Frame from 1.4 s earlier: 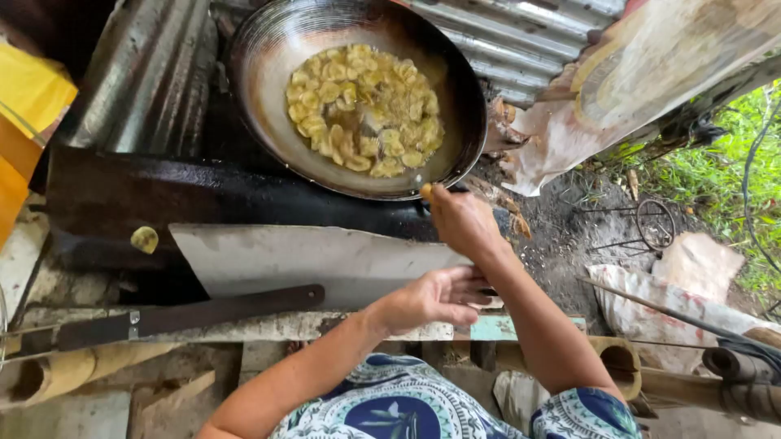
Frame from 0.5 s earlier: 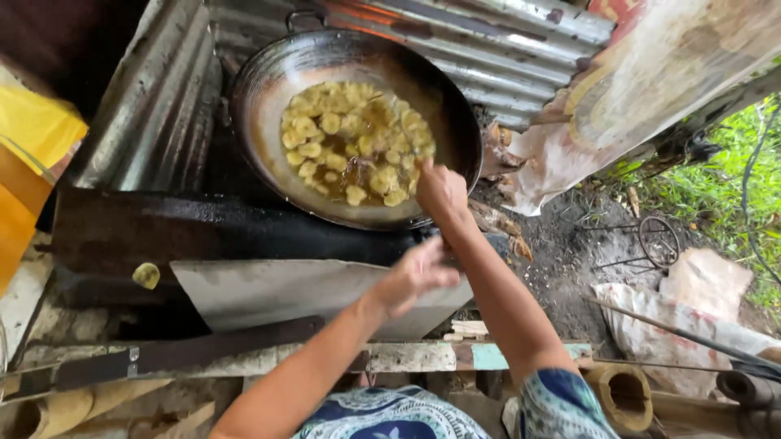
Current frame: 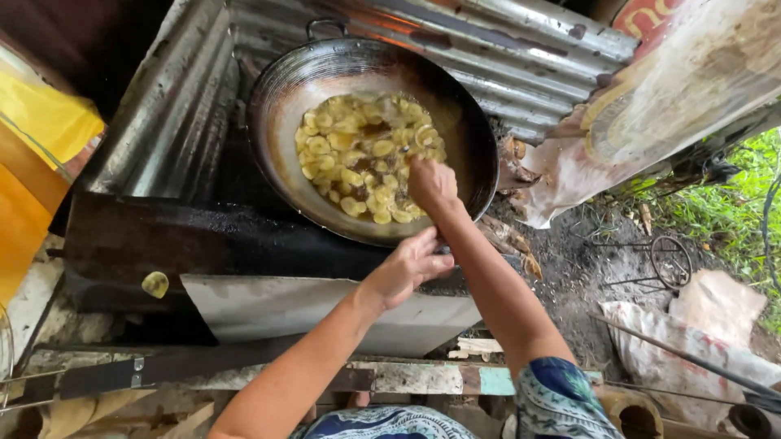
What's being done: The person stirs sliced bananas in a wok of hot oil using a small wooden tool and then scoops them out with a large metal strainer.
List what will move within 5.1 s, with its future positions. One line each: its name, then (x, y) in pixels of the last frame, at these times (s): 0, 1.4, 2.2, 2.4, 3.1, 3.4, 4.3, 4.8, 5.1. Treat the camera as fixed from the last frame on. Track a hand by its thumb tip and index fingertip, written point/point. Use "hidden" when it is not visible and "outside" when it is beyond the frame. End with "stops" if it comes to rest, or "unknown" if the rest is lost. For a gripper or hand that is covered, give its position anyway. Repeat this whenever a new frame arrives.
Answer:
wire skimmer with wooden handle: (406, 146) (394, 177) (394, 179) (422, 161) (412, 128) (384, 143) (454, 190) (378, 176) (380, 155)
yellow banana slices: (369, 155) (363, 163) (360, 162) (365, 159) (358, 154) (358, 159) (359, 166) (333, 137) (348, 125)
left hand: (449, 259)/(451, 227) (469, 340)/(483, 293) (464, 314)/(476, 275) (468, 307)/(478, 269) (459, 260)/(453, 227) (443, 263)/(451, 233) (497, 324)/(505, 280) (444, 287)/(452, 255) (430, 277)/(440, 249)
right hand: (419, 168)/(415, 167) (427, 222)/(418, 208) (425, 209)/(417, 196) (442, 204)/(443, 188) (430, 161)/(430, 155) (418, 174)/(410, 157) (478, 213)/(486, 233) (399, 192)/(397, 201) (396, 177)/(390, 180)

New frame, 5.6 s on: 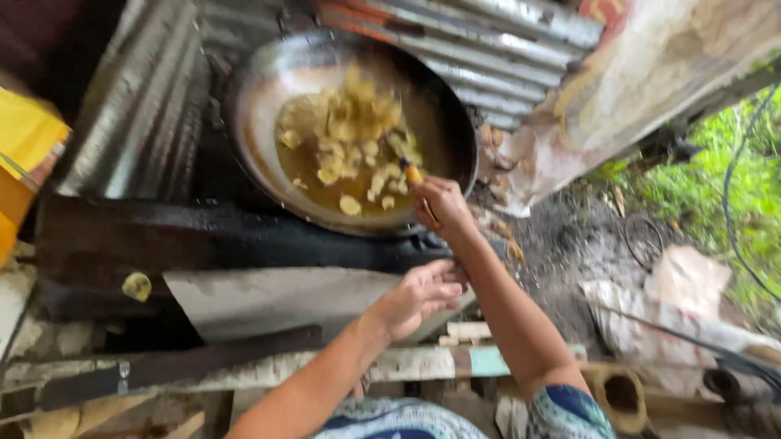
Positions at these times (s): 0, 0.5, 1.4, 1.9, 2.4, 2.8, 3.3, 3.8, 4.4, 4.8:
wire skimmer with wooden handle: (395, 150) (405, 149) (414, 163) (377, 134) (383, 180) (394, 160) (388, 175) (423, 199) (401, 187) (396, 136)
yellow banana slices: (350, 132) (353, 146) (353, 145) (349, 151) (348, 155) (349, 150) (359, 146) (358, 155) (354, 152) (348, 149)
left hand: (453, 289)/(464, 267) (469, 286)/(482, 266) (457, 270)/(468, 247) (427, 258)/(444, 235) (451, 291)/(466, 265) (449, 289)/(463, 261) (451, 298)/(469, 272) (500, 326)/(518, 297) (459, 308)/(477, 281) (441, 251)/(448, 222)
right hand: (417, 184)/(420, 198) (430, 195)/(432, 188) (426, 188)/(423, 187) (403, 177)/(401, 167) (413, 200)/(409, 201) (422, 200)/(412, 188) (414, 206)/(415, 197) (452, 220)/(456, 221) (429, 217)/(430, 210) (411, 171)/(408, 158)

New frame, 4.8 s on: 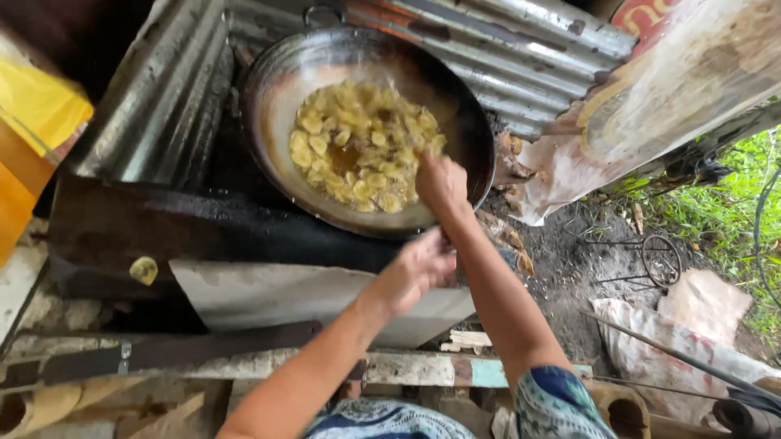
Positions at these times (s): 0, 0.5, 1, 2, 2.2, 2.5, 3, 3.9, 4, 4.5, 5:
wire skimmer with wooden handle: (414, 134) (424, 149) (425, 133) (420, 196) (437, 172) (444, 194) (447, 174) (385, 142) (390, 131) (387, 178) (405, 194)
left hand: (449, 258)/(460, 228) (468, 280)/(476, 251) (462, 258)/(470, 231) (481, 351)/(505, 315) (482, 319)/(500, 289) (490, 351)/(512, 315) (485, 333)/(504, 293) (431, 272)/(443, 232) (430, 260)/(438, 223) (453, 307)/(481, 268) (475, 325)/(507, 277)
right hand: (426, 171)/(424, 157) (450, 179)/(445, 168) (440, 171)/(441, 167) (453, 223)/(457, 225) (464, 210)/(464, 209) (474, 228)/(473, 227) (474, 213)/(472, 204) (408, 167)/(402, 159) (413, 153)/(407, 145) (435, 199)/(426, 191) (448, 210)/(447, 205)

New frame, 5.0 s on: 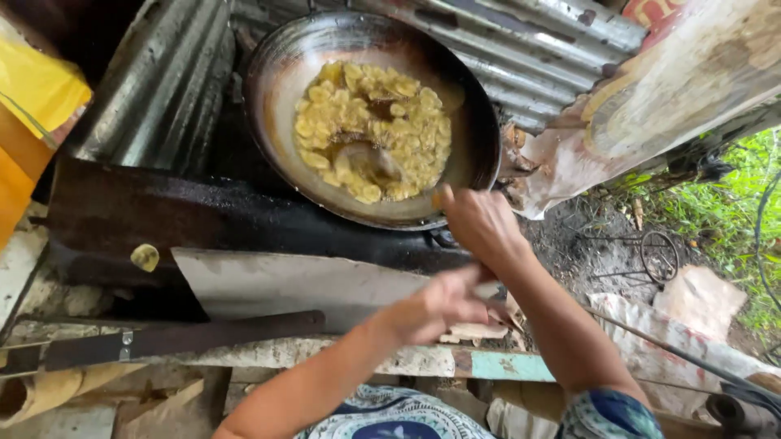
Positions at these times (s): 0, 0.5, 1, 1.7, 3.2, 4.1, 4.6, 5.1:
wire skimmer with wooden handle: (410, 180) (451, 166) (442, 139) (469, 150) (423, 156) (423, 164) (399, 160) (397, 139)
left hand: (481, 314)/(514, 266) (510, 277)/(530, 254) (486, 262)/(500, 231) (510, 276)/(524, 252) (473, 316)/(487, 292) (482, 310)/(502, 292) (466, 294)/(484, 270) (451, 258)/(470, 242)
right hand: (454, 198)/(453, 192) (487, 191)/(482, 178) (459, 169)/(458, 165) (482, 177)/(488, 187) (444, 199)/(435, 202) (452, 212)/(447, 201) (426, 204)/(421, 194) (429, 175)/(417, 163)

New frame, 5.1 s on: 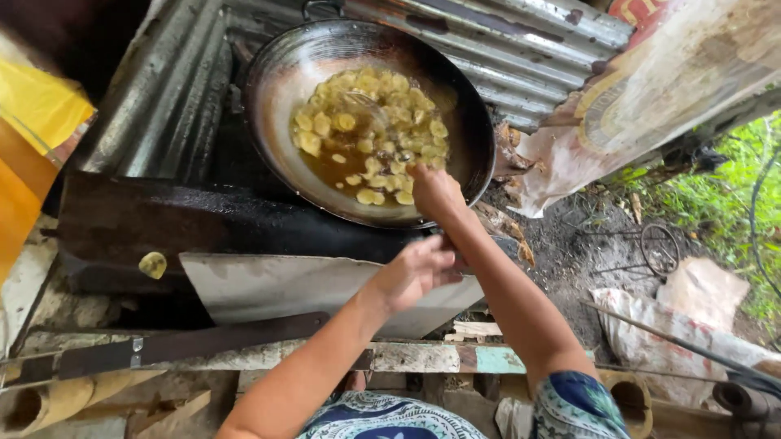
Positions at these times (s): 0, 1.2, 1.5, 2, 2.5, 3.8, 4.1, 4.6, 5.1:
wire skimmer with wooden handle: (393, 144) (401, 125) (392, 122) (429, 127) (434, 177) (409, 127) (422, 147) (424, 142) (424, 159)
yellow banana slices: (372, 130) (371, 135) (366, 131) (372, 134) (372, 142) (361, 113) (378, 131) (365, 127) (365, 138)
left hand: (450, 254)/(467, 239) (452, 242)/(469, 223) (435, 221)/(449, 202) (469, 252)/(484, 234) (493, 314)/(514, 287) (466, 266)/(475, 238) (470, 273)/(475, 250) (471, 275)/(487, 250) (476, 295)/(497, 268)
right hand: (425, 178)/(413, 167) (430, 165)/(418, 154) (409, 147)/(408, 141) (450, 175)/(451, 165) (465, 215)/(460, 207) (429, 165)/(428, 177) (436, 181)/(438, 195) (440, 183)/(442, 178) (451, 202)/(450, 198)

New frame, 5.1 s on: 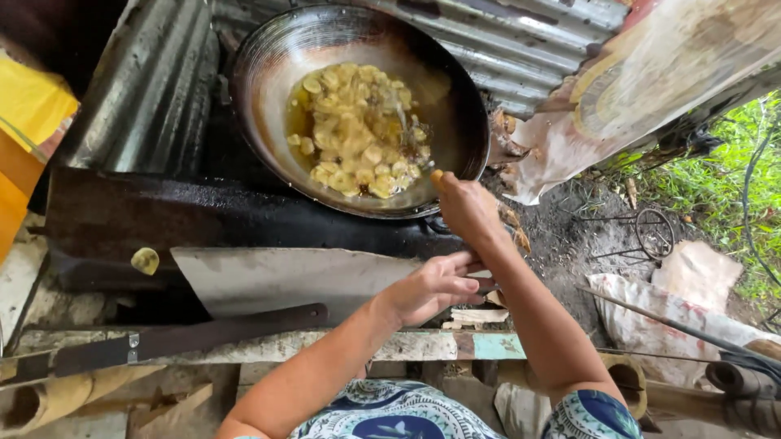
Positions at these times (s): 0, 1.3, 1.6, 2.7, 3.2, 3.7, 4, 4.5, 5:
wire skimmer with wooden handle: (417, 149) (411, 140) (418, 164) (389, 127) (411, 99) (427, 147) (450, 149) (428, 132) (403, 101)
left hand: (472, 285)/(493, 258) (462, 238)/(477, 226) (489, 300)/(511, 272) (446, 246)/(467, 226) (446, 204)/(458, 188) (484, 278)/(507, 252) (506, 290)/(526, 259) (472, 245)/(485, 222) (443, 210)/(457, 191)
right hand: (446, 192)/(445, 188) (436, 168)/(435, 165) (455, 197)/(454, 194) (425, 166)/(414, 153) (429, 140)/(422, 132) (450, 180)/(452, 183) (477, 184)/(480, 185) (447, 166)/(445, 161) (423, 139)/(421, 132)

